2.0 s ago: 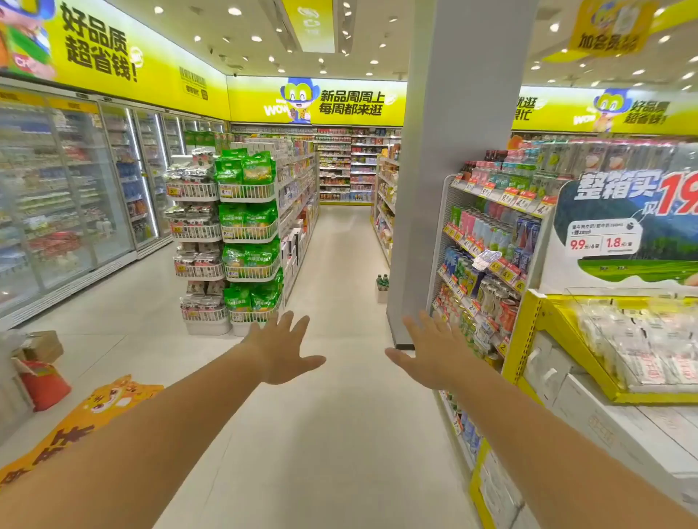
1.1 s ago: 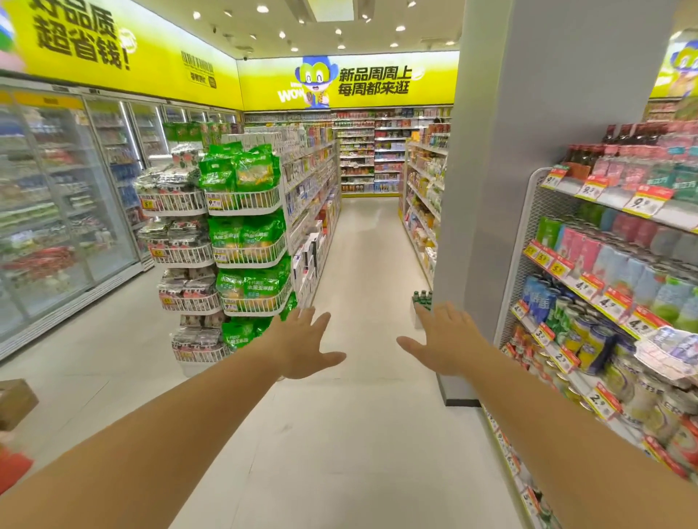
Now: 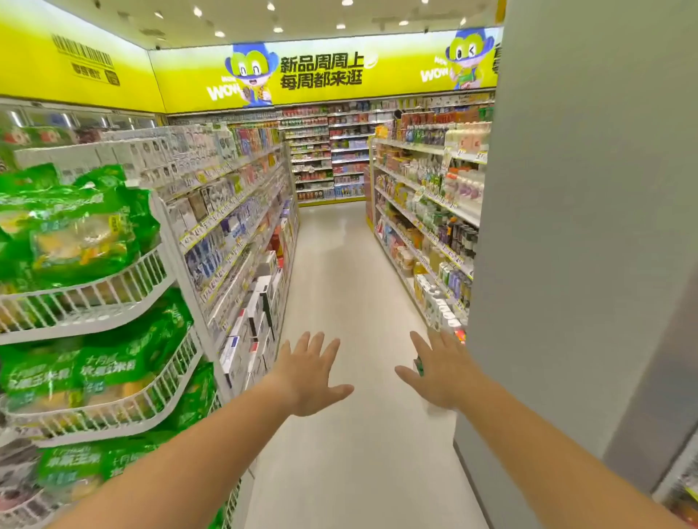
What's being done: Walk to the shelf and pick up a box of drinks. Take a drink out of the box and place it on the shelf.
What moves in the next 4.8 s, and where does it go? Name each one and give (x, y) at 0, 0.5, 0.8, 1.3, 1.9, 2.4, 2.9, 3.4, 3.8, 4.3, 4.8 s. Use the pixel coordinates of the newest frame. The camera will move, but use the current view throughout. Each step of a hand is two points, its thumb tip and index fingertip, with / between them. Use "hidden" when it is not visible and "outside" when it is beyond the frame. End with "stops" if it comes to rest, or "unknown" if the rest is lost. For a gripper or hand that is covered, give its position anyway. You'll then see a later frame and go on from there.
green-capped Starbucks coffee bottle: hidden hidden hidden hidden (429, 346) (429, 346) (429, 346) (428, 347) (432, 329) (443, 297) (465, 262)
green-capped Starbucks coffee bottle: hidden hidden hidden hidden (445, 385) (445, 385) (445, 385) (444, 381) (444, 358) (452, 311) (473, 272)
left hand: (352, 382)/(336, 332) (351, 263)/(345, 242) (363, 239)/(363, 224) (405, 244)/(412, 233) (436, 284)/(449, 277) (432, 340)/(445, 334) (425, 359)/(434, 357) (426, 363)/(433, 359) (432, 344)/(439, 342) (448, 312)/(456, 306) (469, 265)/(472, 260)
right hand: (399, 364)/(415, 327) (377, 261)/(388, 247) (385, 242)/(399, 233) (420, 250)/(436, 247) (441, 295)/(456, 300) (442, 355)/(454, 360) (442, 392)/(449, 384) (438, 386)/(444, 381) (440, 360)/(449, 362) (449, 310)/(461, 312) (470, 269)/(483, 269)

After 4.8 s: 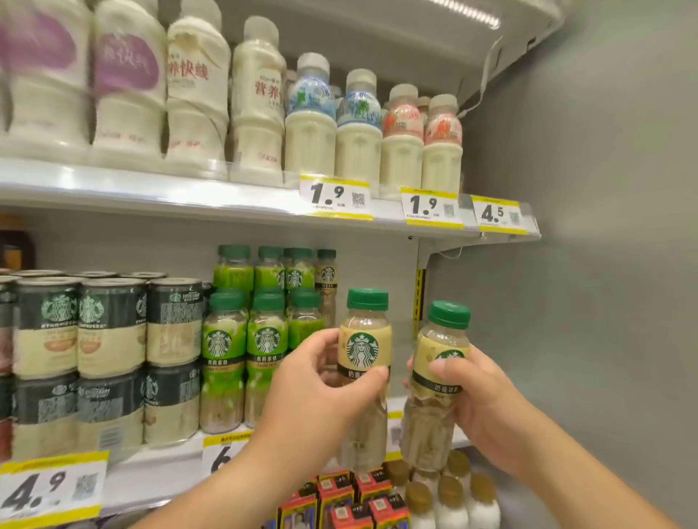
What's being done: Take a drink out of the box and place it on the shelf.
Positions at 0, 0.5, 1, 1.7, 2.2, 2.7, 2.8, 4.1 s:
green-capped Starbucks coffee bottle: (364, 373) (378, 276) (366, 287) (359, 281) (353, 279) (357, 282) (362, 282) hidden
green-capped Starbucks coffee bottle: (436, 384) (414, 287) (404, 293) (377, 288) (374, 284) (373, 287) (375, 287) hidden
left hand: (385, 374)/(373, 342) (387, 276)/(384, 273) (374, 303)/(367, 282) (364, 299)/(346, 286) (357, 299)/(345, 289) (358, 312)/(348, 298) (362, 317)/(353, 303) outside
right hand: (429, 379)/(411, 353) (404, 273)/(407, 267) (394, 304)/(394, 288) (370, 300)/(378, 301) (365, 299)/(373, 297) (363, 307)/(369, 304) (365, 306)/(371, 305) outside

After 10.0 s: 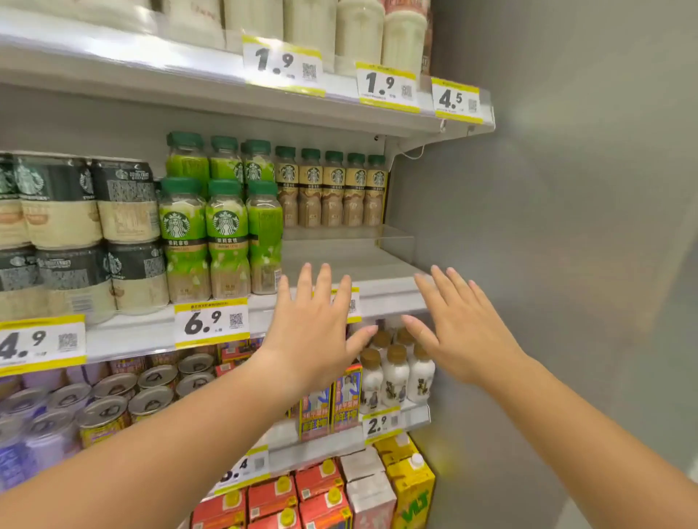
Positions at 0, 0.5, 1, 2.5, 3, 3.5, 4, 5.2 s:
green-capped Starbucks coffee bottle: hidden outside outside (326, 337) (336, 185) (299, 178) (294, 187) (289, 184)
green-capped Starbucks coffee bottle: hidden outside outside (399, 351) (385, 185) (355, 193) (326, 190) (314, 190)
left hand: (374, 321)/(344, 272) outside/(306, 482) outside (346, 345)/(340, 329) (354, 167)/(343, 178) (315, 176)/(305, 180) (294, 226)/(296, 227) (301, 225)/(284, 193)
right hand: (410, 315)/(419, 271) (387, 498)/(394, 443) outside (395, 355)/(397, 327) (378, 169)/(382, 168) (345, 194)/(350, 186) (320, 227)/(325, 214) (312, 223)/(323, 215)

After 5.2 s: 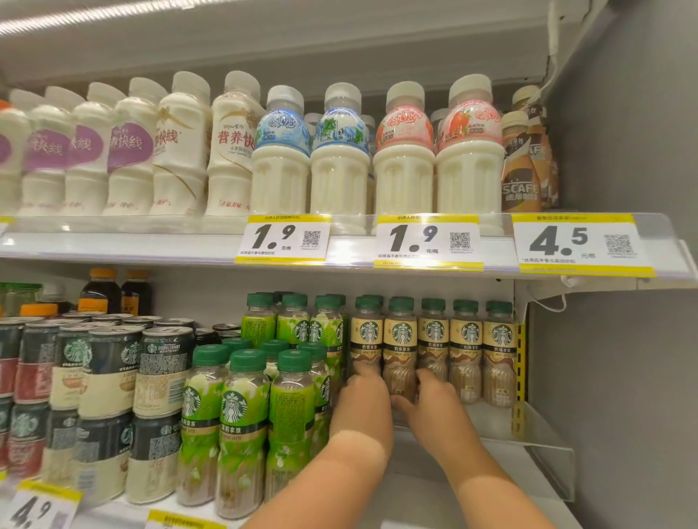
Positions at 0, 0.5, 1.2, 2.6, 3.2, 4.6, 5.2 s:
green-capped Starbucks coffee bottle: hidden hidden hidden hidden hidden outside (431, 356)
green-capped Starbucks coffee bottle: hidden hidden hidden hidden hidden outside (513, 375)
left hand: (364, 401)/(351, 355) (381, 491)/(371, 420) outside unknown
right hand: (388, 396)/(409, 384) (413, 456)/(436, 403) outside unknown

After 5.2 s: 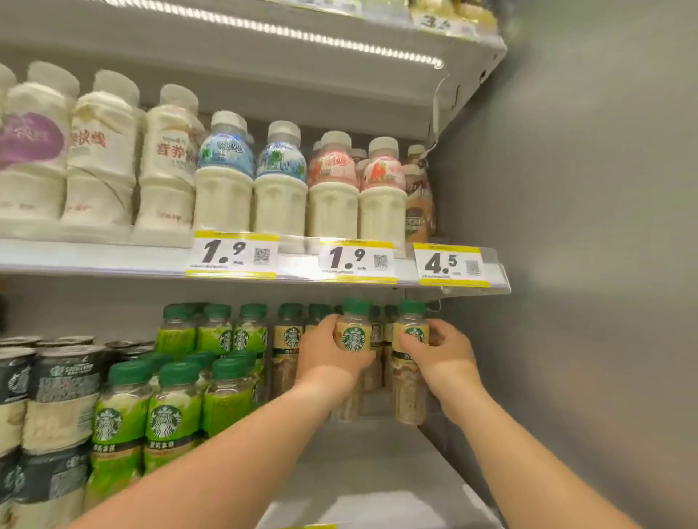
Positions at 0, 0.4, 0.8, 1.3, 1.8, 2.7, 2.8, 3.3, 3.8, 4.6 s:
green-capped Starbucks coffee bottle: (352, 351) (353, 352) (351, 357) (350, 353) (349, 353) (324, 368) (324, 368) hidden hidden hidden
green-capped Starbucks coffee bottle: (410, 360) (394, 359) (394, 359) (378, 355) (377, 354) (355, 366) (355, 366) hidden hidden hidden
left hand: (377, 347)/(341, 314) (375, 353)/(354, 336) (356, 395)/(331, 376) (356, 386)/(338, 389) (358, 390)/(338, 388) outside/(330, 450) outside/(320, 503) outside unknown
right hand: (398, 337)/(407, 329) (384, 347)/(387, 337) (385, 401)/(404, 376) (377, 391)/(375, 385) (375, 387)/(378, 377) (382, 511)/(397, 439) outside/(400, 483) outside unknown

